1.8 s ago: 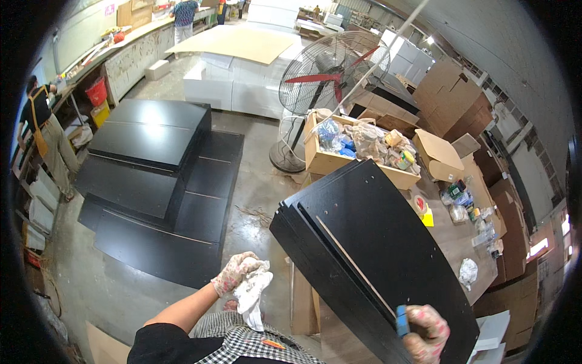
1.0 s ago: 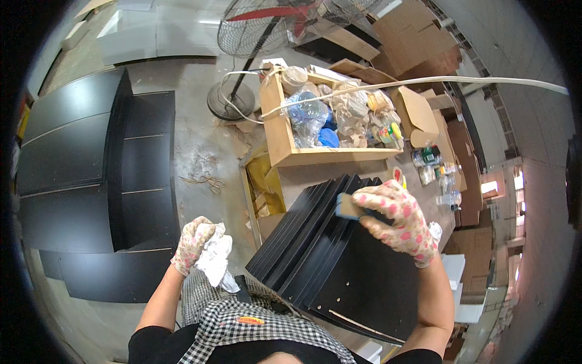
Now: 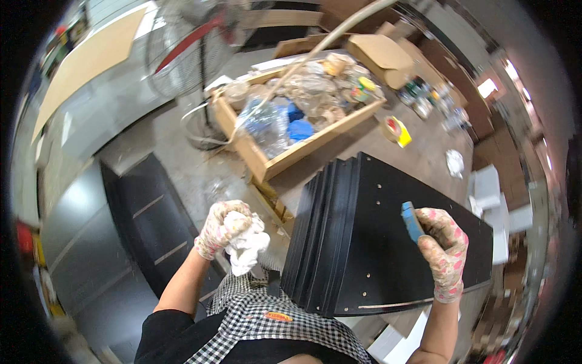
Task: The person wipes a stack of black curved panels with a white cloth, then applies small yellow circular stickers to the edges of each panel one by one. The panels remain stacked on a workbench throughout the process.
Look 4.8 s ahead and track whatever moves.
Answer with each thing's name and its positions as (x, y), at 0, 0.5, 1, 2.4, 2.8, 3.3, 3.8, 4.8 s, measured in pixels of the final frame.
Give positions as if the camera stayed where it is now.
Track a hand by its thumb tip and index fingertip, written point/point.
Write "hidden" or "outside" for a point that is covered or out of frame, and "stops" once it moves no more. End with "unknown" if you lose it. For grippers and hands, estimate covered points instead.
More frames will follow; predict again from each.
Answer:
white wiping cloth: (246, 246) (272, 227) (254, 237) (236, 200) (241, 205) (245, 205) (236, 207) (244, 218)
small blue sponge block: (412, 222) (352, 246) (360, 156) (322, 174) (302, 272) (296, 303) (325, 179) (297, 301)
left hand: (248, 225)/(247, 222) (294, 218)/(292, 219) (271, 227)/(272, 227) (253, 209)/(256, 211) (254, 212)/(258, 213) (258, 214)/(263, 215) (251, 216)/(263, 219) (255, 228)/(260, 229)
right hand: (421, 240)/(421, 215) (357, 267)/(360, 243) (367, 173)/(367, 156) (310, 182)/(334, 171) (286, 275)/(317, 269) (283, 299)/(311, 303) (309, 185)/(333, 184) (284, 297)/(310, 304)

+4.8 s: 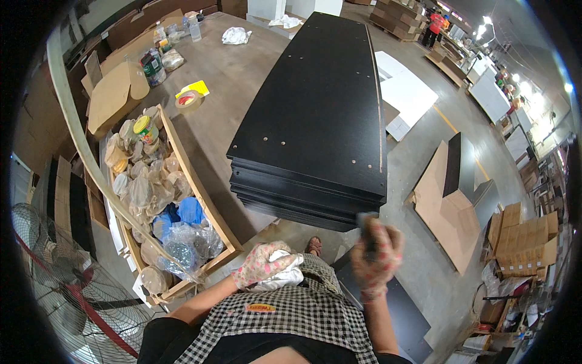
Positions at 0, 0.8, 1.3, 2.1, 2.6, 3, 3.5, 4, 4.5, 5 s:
white wiping cloth: (283, 272) (281, 273) (276, 270) (270, 243) (272, 264) (243, 187) (332, 240) (245, 190) (204, 181) (363, 69)
small blue sponge block: (367, 227) (288, 181) (327, 190) (349, 207) (302, 200) (370, 116) (352, 118) (354, 117) (371, 118) (407, 74)
left hand: (292, 261)/(292, 256) (291, 262)/(288, 257) (282, 260)/(280, 252) (275, 233)/(271, 227) (276, 260)/(273, 249) (254, 196)/(235, 182) (313, 244)/(289, 240) (233, 132)/(218, 130) (177, 143)/(165, 134) (351, 39)/(336, 25)
right hand: (362, 237)/(373, 218) (287, 194)/(294, 167) (327, 206)/(336, 179) (355, 218)/(356, 198) (311, 223)/(315, 195) (384, 124)/(376, 107) (366, 120)/(352, 106) (368, 117)/(354, 106) (387, 122)/(368, 108) (417, 76)/(405, 73)

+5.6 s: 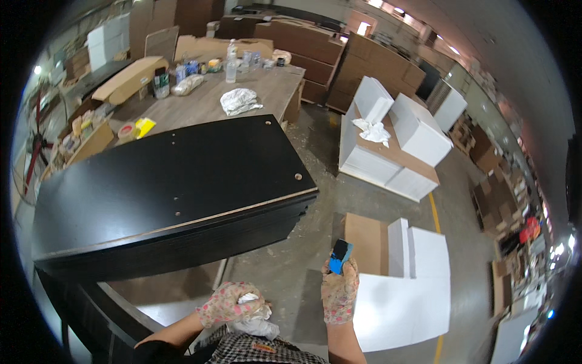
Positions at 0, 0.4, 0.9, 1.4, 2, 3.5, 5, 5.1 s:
white wiping cloth: (254, 320) (255, 266) hidden hidden (281, 111) (244, 152) (158, 181) (110, 185)
small blue sponge block: (340, 256) (375, 218) (300, 139) (280, 98) (280, 67) hidden hidden hidden
left hand: (261, 304)/(261, 300) (296, 276)/(293, 272) (303, 237)/(295, 238) (283, 168)/(275, 169) (281, 107)/(277, 113) (183, 252)/(167, 277) (199, 281)/(194, 311) (199, 278)/(194, 308)
right hand: (349, 266)/(345, 257) (383, 218)/(378, 216) (306, 140)/(300, 138) (282, 97)/(279, 95) (267, 68)/(269, 67) (258, 154)/(233, 149) (175, 187)/(157, 176) (112, 192)/(100, 180)

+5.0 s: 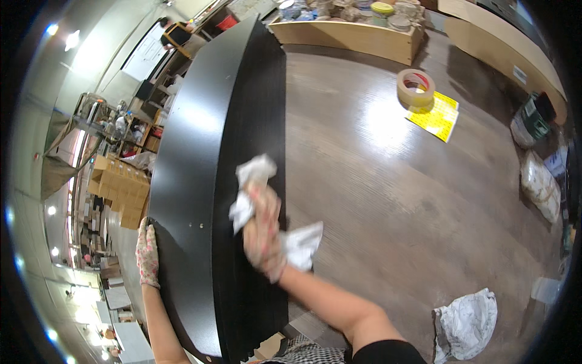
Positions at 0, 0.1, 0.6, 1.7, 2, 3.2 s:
white wiping cloth: (256, 193) (264, 114) (268, 347) (289, 353) (268, 361) hidden
left hand: (149, 227)/(144, 217) (149, 228)/(144, 218) (154, 221)/(147, 213) outside (271, 349)/(268, 337) outside/(323, 362)
right hand: (249, 219)/(251, 193) (254, 121)/(261, 97) (274, 356)/(257, 344) (291, 354)/(293, 340) outside/(273, 352) outside/(320, 362)

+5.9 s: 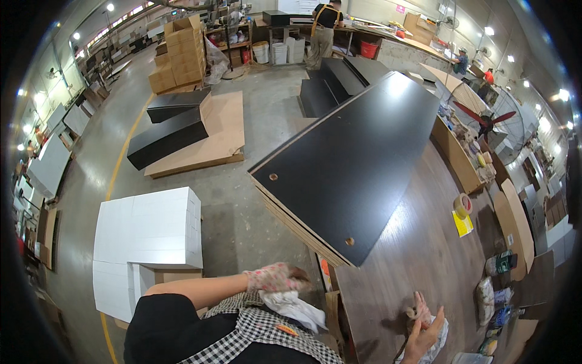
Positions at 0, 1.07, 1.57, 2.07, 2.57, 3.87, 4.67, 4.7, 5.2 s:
white wiping cloth: (291, 308) (268, 188) (278, 149) (323, 103) (363, 128) (391, 117) (386, 133) (383, 138) (359, 101)
left hand: (305, 287)/(309, 279) (252, 200)/(265, 186) (274, 150)/(283, 158) (320, 105)/(327, 99) (365, 138)/(379, 113) (390, 120)/(392, 114) (382, 145)/(385, 142) (379, 149)/(383, 145) (358, 104)/(363, 105)
right hand: (420, 318)/(426, 310) (271, 194)/(266, 193) (276, 145)/(283, 148) (305, 119)/(313, 113) (415, 146)/(431, 151) (409, 144)/(425, 154) (410, 147)/(424, 152) (409, 146)/(423, 152) (403, 148)/(417, 159)

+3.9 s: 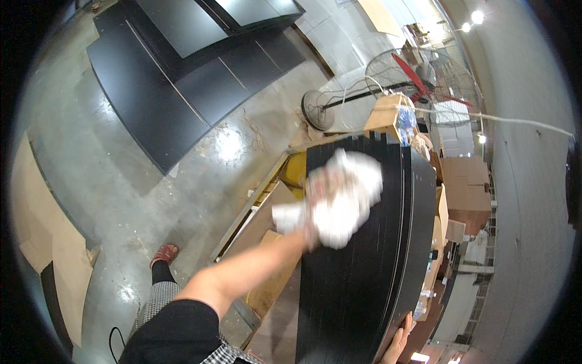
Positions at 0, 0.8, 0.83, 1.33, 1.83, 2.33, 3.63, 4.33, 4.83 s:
white wiping cloth: (344, 200) (303, 168) (303, 187) (254, 160) (344, 151) (360, 172) (253, 149) (252, 191) (326, 325)
left hand: (340, 205)/(343, 186) (308, 206)/(308, 193) (309, 222)/(309, 207) (263, 188)/(268, 169) (342, 151)/(359, 154) (363, 188)/(372, 185) (251, 155)/(253, 153) (251, 208)/(258, 194) (334, 340)/(348, 326)
right hand: (400, 329)/(407, 315) (399, 325)/(406, 311) (399, 325)/(406, 311) (394, 332)/(399, 320) (400, 336)/(402, 331) (400, 340)/(402, 338) (392, 318)/(401, 310) unknown

